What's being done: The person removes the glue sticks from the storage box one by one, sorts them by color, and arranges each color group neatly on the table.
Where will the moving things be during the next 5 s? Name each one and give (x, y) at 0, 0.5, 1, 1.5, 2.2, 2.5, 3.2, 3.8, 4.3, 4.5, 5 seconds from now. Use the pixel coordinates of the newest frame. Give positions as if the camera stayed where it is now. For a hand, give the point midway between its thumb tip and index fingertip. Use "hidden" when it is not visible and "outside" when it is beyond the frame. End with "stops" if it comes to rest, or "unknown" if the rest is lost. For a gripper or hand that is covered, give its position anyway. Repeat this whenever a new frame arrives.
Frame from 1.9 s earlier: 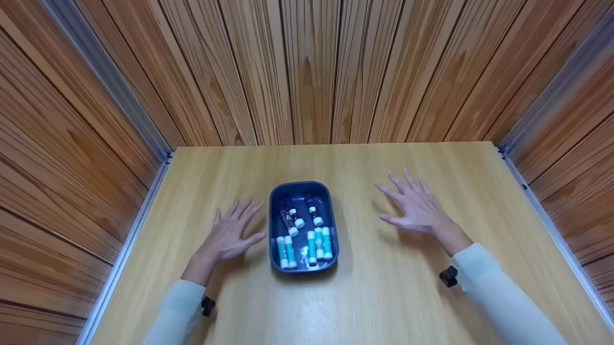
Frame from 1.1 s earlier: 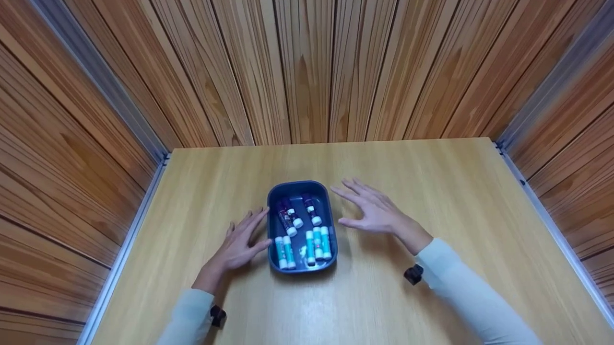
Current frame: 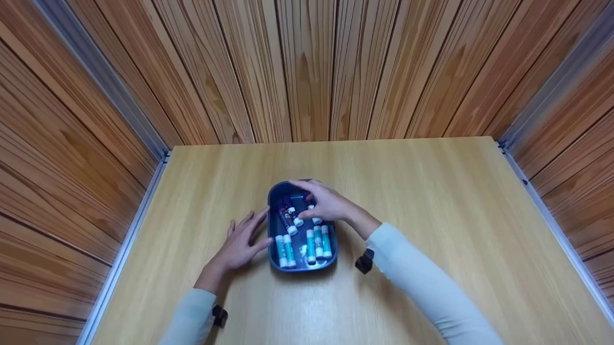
purple glue stick: (292, 210) (292, 210) (292, 210) (289, 212) (288, 207) (290, 206) (316, 190) (349, 187) (363, 188) (363, 191) (367, 197)
right hand: (297, 198) (289, 206) (288, 211) (290, 213) (289, 207) (291, 205) (320, 188) (353, 185) (367, 186) (368, 190) (372, 196)

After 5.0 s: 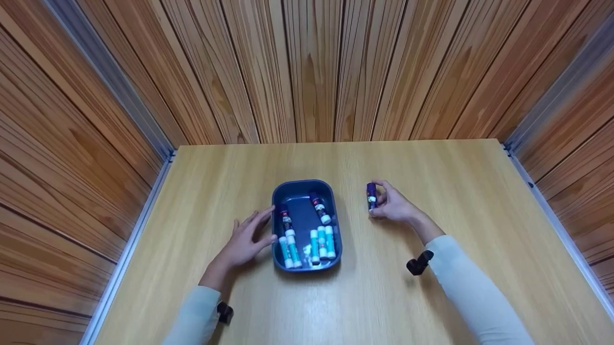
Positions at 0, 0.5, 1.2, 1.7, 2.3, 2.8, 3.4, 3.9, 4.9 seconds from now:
right hand: (376, 197) (375, 198) (374, 191) (353, 192) (319, 191) (298, 203) (290, 213) (286, 217) (287, 223)

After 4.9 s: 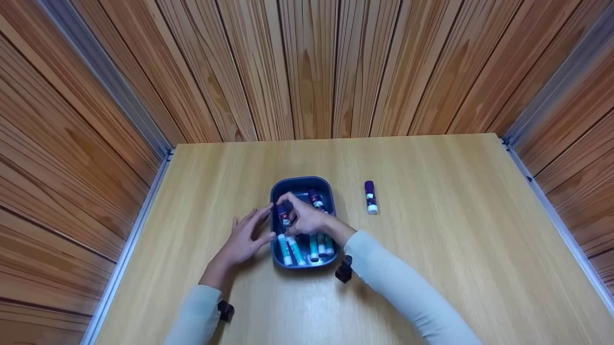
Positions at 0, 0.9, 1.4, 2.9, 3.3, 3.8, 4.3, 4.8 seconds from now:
purple glue stick: (284, 218) (291, 212) (299, 204) (365, 189) (377, 189) (382, 192) stops
right hand: (285, 220) (291, 209) (300, 201) (368, 184) (380, 185) (384, 187) stops

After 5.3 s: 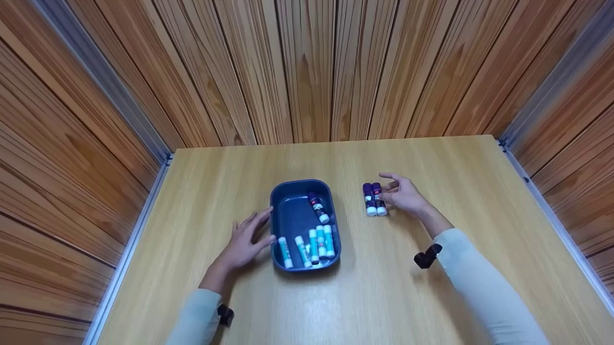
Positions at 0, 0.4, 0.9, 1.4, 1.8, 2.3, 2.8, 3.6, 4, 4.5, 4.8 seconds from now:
purple glue stick: (319, 208) (319, 208) (319, 208) (319, 208) (319, 208) (319, 208) (319, 208) (319, 208) (319, 208) (282, 218) (283, 217)
right hand: (384, 185) (376, 185) (352, 183) (325, 186) (306, 192) (300, 195) (300, 195) (290, 209) (286, 213) (285, 214) (283, 217)

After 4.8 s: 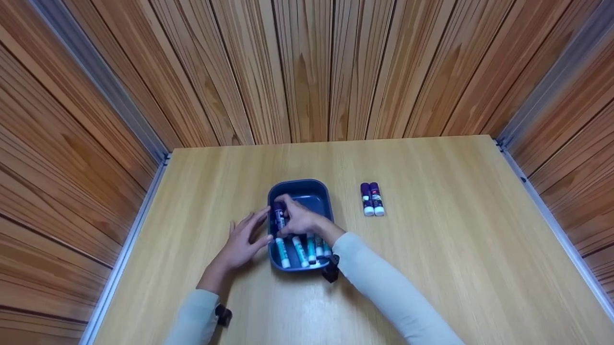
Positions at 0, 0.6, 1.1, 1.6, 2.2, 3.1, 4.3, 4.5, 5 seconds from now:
purple glue stick: (280, 218) (280, 217) (281, 214) (283, 208) (300, 194) (341, 187) (386, 192) (388, 192) (386, 197)
right hand: (280, 218) (281, 216) (282, 213) (285, 204) (301, 192) (344, 185) (389, 189) stops

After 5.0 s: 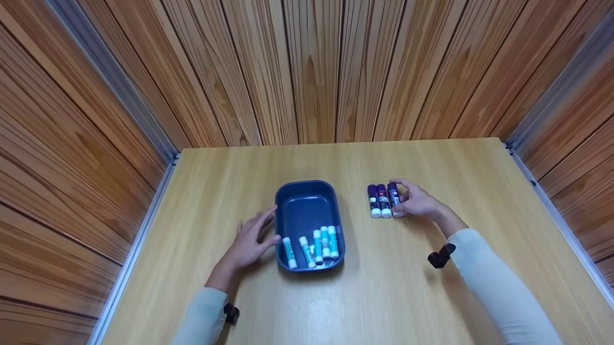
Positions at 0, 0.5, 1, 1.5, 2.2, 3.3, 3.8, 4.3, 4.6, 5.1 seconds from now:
right hand: (396, 194) (395, 195) (395, 190) (391, 189) (357, 206) (307, 228) (303, 235) (303, 234) (300, 236) (297, 239)

